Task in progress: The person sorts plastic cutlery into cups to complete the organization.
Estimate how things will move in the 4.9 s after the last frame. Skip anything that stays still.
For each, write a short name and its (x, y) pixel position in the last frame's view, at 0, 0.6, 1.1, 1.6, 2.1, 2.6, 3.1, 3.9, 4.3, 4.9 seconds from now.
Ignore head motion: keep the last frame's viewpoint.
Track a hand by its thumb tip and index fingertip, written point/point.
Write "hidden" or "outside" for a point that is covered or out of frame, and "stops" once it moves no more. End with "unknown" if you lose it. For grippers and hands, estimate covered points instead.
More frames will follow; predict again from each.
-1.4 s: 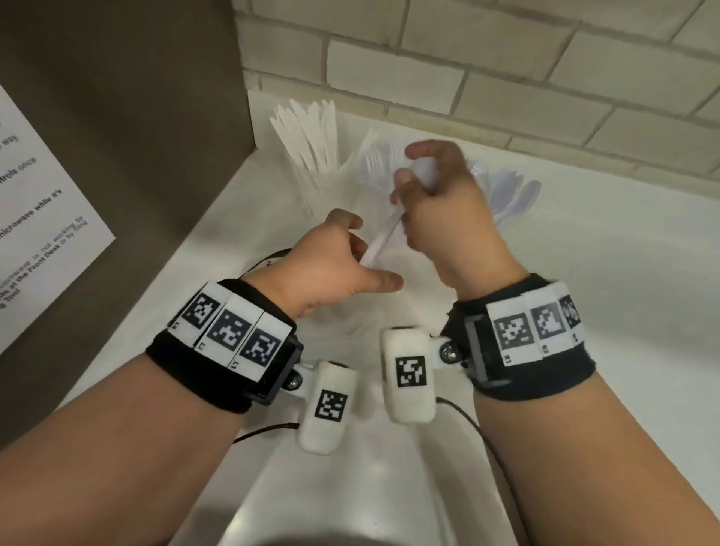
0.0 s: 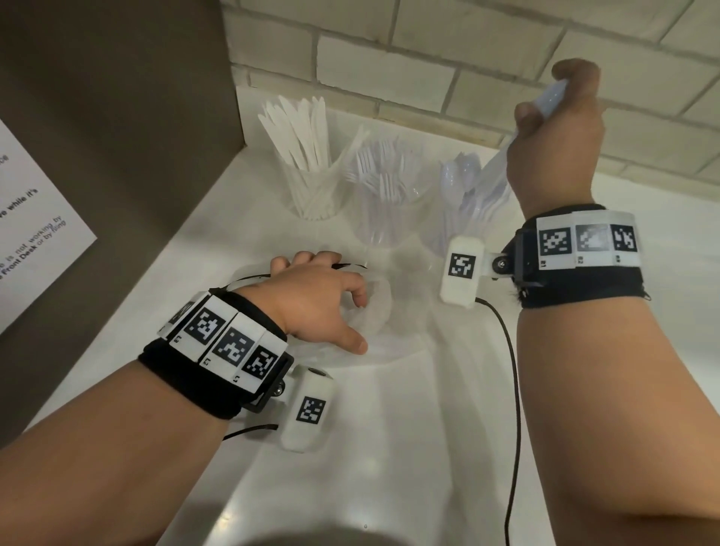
translucent drawstring bag: (354, 315) (357, 319) (330, 261) (343, 255) (310, 272) (327, 280) (313, 324) (325, 341) (333, 338) (343, 312)
bunch of pale plastic forks: hidden hidden hidden hidden hidden hidden hidden hidden (332, 276) (442, 145)
left hand: (369, 349)/(366, 305) (370, 339)/(366, 305) (287, 219)/(279, 251) (248, 221)/(270, 221) (304, 215)/(304, 230) (289, 295)/(304, 243) (312, 348)/(313, 289) (302, 375)/(311, 305) (305, 356)/(314, 285) (331, 336)/(321, 284)
right hand: (544, 109)/(563, 70) (493, 178)/(482, 175) (377, 183)/(392, 223) (411, 207)/(404, 223) (337, 240)/(378, 212) (376, 276)/(351, 251) (327, 291)/(308, 287) (339, 324)/(331, 325) (339, 285)/(326, 279) (438, 155)/(435, 150)

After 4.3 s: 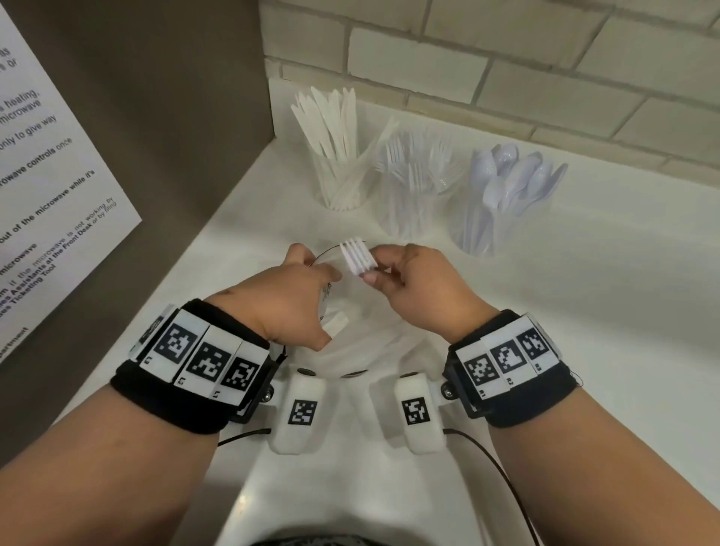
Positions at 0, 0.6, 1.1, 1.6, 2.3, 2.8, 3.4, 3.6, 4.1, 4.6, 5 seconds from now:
translucent drawstring bag: (358, 324) (369, 300) (366, 301) (340, 251) (335, 260) (351, 289) (377, 297) (378, 290) (365, 280) (394, 278) (359, 266)
bunch of pale plastic forks: (359, 263) (473, 135) hidden hidden hidden hidden hidden hidden hidden hidden hidden
left hand: (331, 340)/(340, 272) (357, 322)/(347, 272) (370, 298)/(350, 267) (338, 254)/(317, 250) (316, 232)/(341, 263) (247, 285)/(266, 250) (285, 235)/(289, 262) (231, 224)/(252, 241) (290, 264)/(285, 241) (343, 335)/(376, 321) (374, 235)/(371, 237)
right hand: (366, 272)/(353, 267) (469, 145)/(465, 140) (447, 156)/(436, 134) (462, 196)/(457, 210) (342, 271)/(354, 261) (429, 264)/(435, 253) (479, 238)/(467, 280) (524, 236)/(499, 252) (436, 319)/(455, 261) (455, 267)/(463, 262) (356, 339)/(364, 307)

